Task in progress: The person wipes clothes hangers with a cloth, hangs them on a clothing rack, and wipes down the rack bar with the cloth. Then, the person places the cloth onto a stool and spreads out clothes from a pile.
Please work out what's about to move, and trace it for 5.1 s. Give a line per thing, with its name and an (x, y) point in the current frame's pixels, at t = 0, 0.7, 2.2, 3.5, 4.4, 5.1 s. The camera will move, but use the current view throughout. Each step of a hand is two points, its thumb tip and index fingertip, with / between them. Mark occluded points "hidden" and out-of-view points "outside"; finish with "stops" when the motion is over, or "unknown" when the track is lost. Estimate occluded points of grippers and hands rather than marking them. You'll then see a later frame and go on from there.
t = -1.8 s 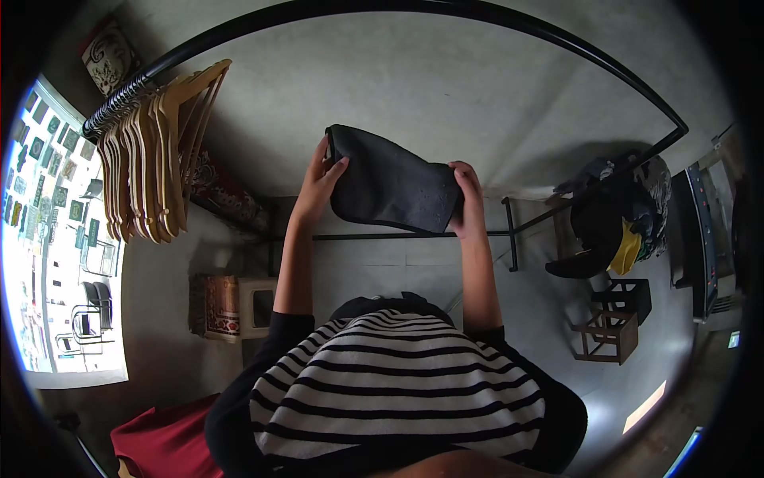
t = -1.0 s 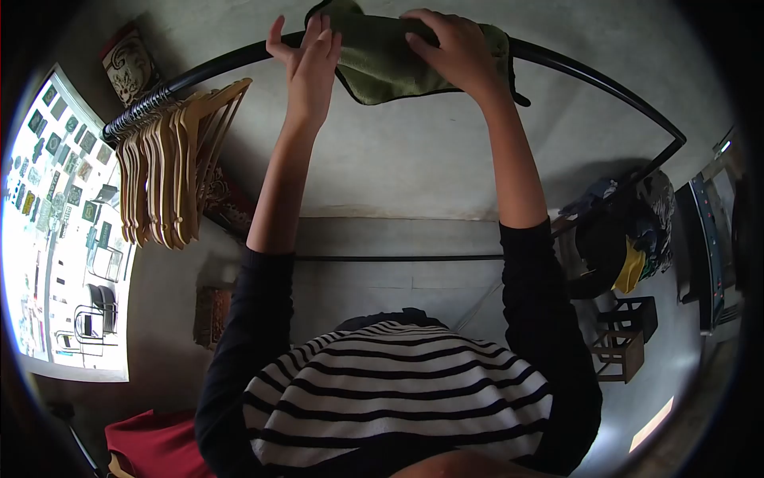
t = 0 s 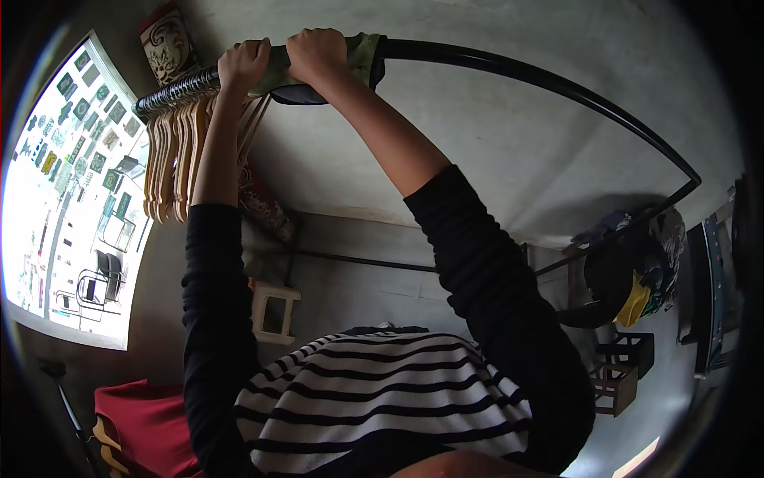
green and dark gray cloth: (304, 69) (549, 109) (410, 66) (596, 120) (317, 62) (503, 82)
left hand: (266, 40)/(259, 51) (546, 63)/(531, 71) (368, 27)/(353, 40) (597, 92)/(578, 95) (266, 55)/(269, 40) (465, 39)/(449, 49)
right hand: (298, 67)/(305, 59) (544, 90)/(547, 74) (415, 56)/(414, 55) (599, 107)/(607, 107) (306, 49)/(307, 47) (484, 67)/(486, 69)

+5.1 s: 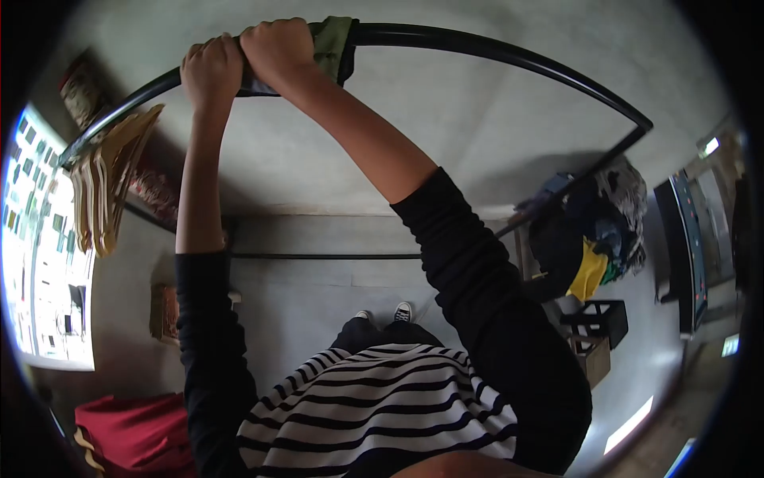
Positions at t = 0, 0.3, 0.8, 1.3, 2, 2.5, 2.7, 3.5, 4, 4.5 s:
green and dark gray cloth: (292, 57) (461, 57) (588, 105) (603, 114) (625, 122) (617, 124) (603, 114) (351, 54) (200, 85) (138, 113)
left hand: (227, 37)/(225, 52) (430, 17)/(411, 37) (589, 73)/(570, 85) (610, 84)/(592, 92) (628, 98)/(611, 105) (622, 95)/(605, 99) (605, 84)/(588, 90) (324, 20)/(308, 31) (165, 65)/(163, 76) (112, 108)/(109, 114)
right hand: (261, 52)/(263, 53) (445, 47)/(455, 44) (581, 86)/(587, 81) (597, 93)/(603, 89) (618, 104)/(623, 105) (611, 98)/(615, 96) (594, 88)/(600, 87) (340, 33)/(356, 34) (188, 72)/(187, 72) (123, 111)/(123, 109)

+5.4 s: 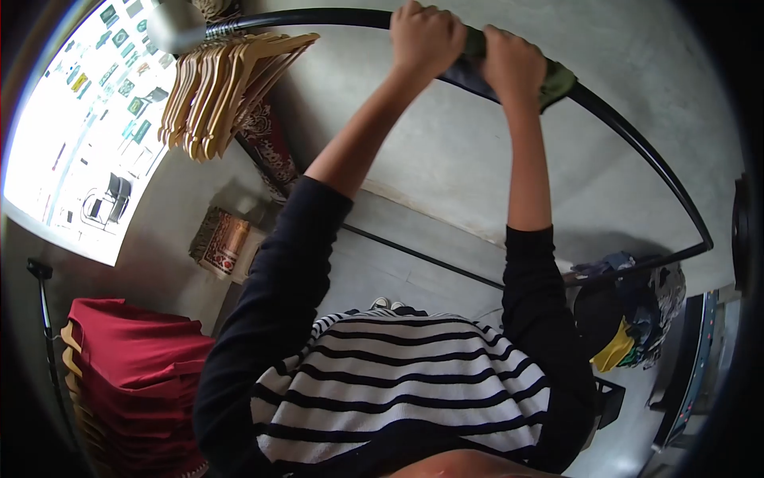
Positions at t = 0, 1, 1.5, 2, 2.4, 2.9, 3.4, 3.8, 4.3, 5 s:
green and dark gray cloth: (489, 65) (370, 37) (298, 35) (331, 40) (390, 47) (566, 111) (674, 210) (678, 219) (689, 235) (675, 248)
left hand: (444, 16)/(434, 21) (325, 11)/(326, 3) (262, 17)/(262, 10) (299, 13)/(295, 12) (366, 12)/(363, 9) (555, 63)/(540, 65) (685, 180)/(677, 179) (691, 203)/(683, 200) (701, 217)/(690, 212) (710, 248)/(704, 245)
right hand: (483, 47)/(489, 44) (365, 22)/(367, 15) (277, 31)/(286, 8) (322, 16)/(326, 17) (369, 12)/(378, 15) (555, 86)/(575, 92) (676, 189)/(683, 190) (681, 202)/(686, 202) (693, 217)/(699, 218) (692, 239)/(692, 239)

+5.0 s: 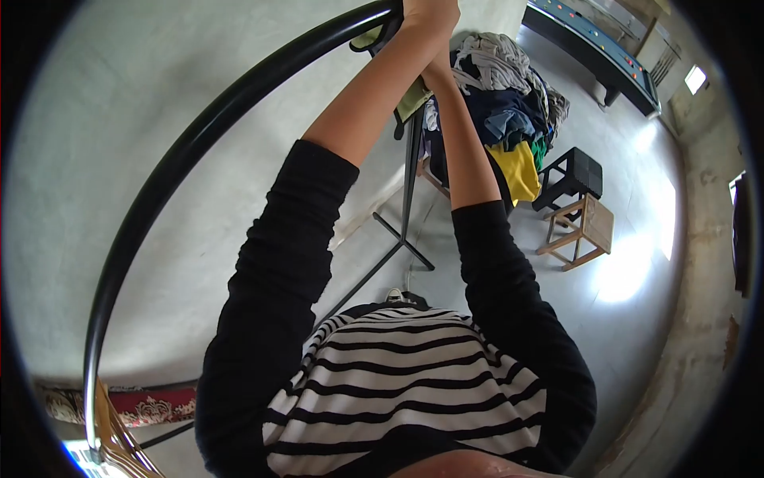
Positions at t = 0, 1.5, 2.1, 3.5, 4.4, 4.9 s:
green and dark gray cloth: (403, 74) (400, 107) (398, 159) (401, 219) (402, 216) (400, 211)
left hand: outside/(431, 4) (417, 104)/(378, 89) (408, 153)/(398, 147) (407, 213)/(401, 210) (407, 211)/(400, 208) (406, 209)/(397, 203)
right hand: (403, 32)/(409, 27) (399, 120)/(391, 113) (391, 166)/(390, 163) (400, 229)/(398, 228) (399, 222)/(397, 221) (400, 215)/(400, 213)

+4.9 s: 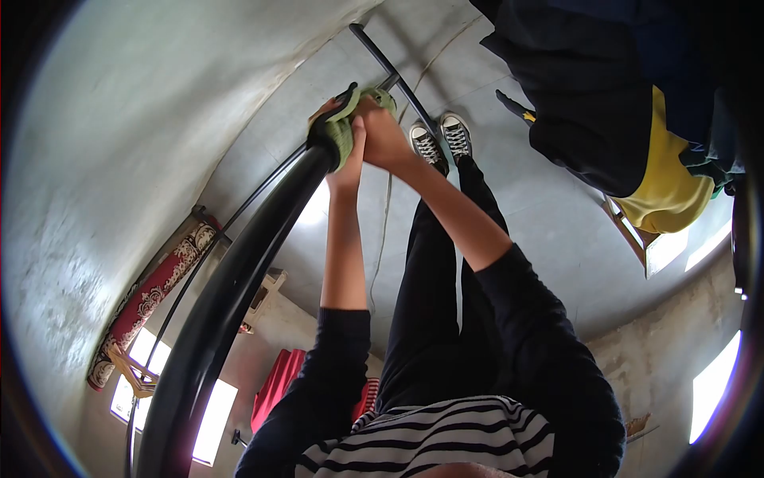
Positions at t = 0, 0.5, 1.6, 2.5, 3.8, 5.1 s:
green and dark gray cloth: (343, 123) (367, 102) (335, 129) (353, 114) (124, 465) hidden
left hand: (358, 120)/(335, 105) (378, 98)/(364, 88) (356, 128)/(325, 111) (372, 112)/(357, 102) unknown
right hand: (343, 130)/(345, 120) (363, 110)/(361, 104) (338, 136)/(341, 125) (353, 119)/(351, 111) (142, 450)/(119, 424) unknown

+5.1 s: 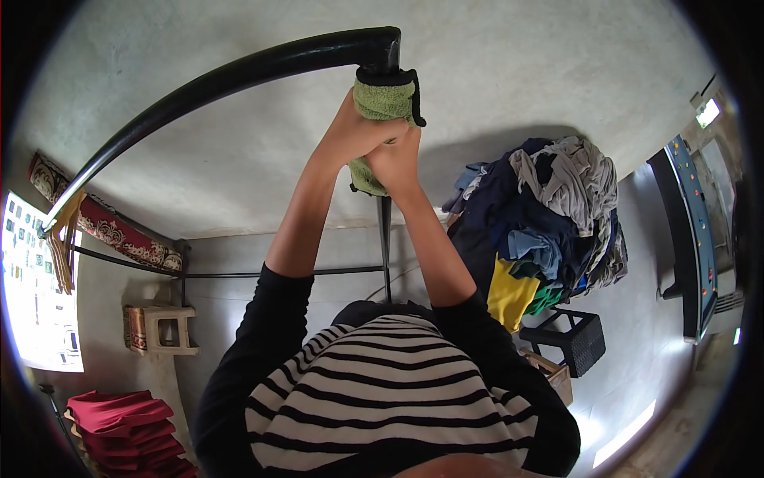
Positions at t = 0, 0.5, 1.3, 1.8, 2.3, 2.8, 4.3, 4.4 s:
green and dark gray cloth: (384, 117) (384, 116) (381, 100) (379, 191) (382, 239) (382, 251) (377, 247) (376, 244)
left hand: (398, 123)/(399, 107) (400, 124)/(401, 104) (404, 92)/(401, 76) (392, 194)/(388, 188) (389, 239)/(387, 228) (389, 251)/(385, 244) (385, 248)/(380, 239) (384, 243)/(380, 234)
right hand: (360, 130)/(363, 120) (360, 132)/(364, 125) (358, 104)/(367, 99) (364, 196)/(369, 190) (372, 240)/(375, 236) (373, 254)/(375, 250) (376, 249)/(378, 248) (377, 245)/(379, 244)

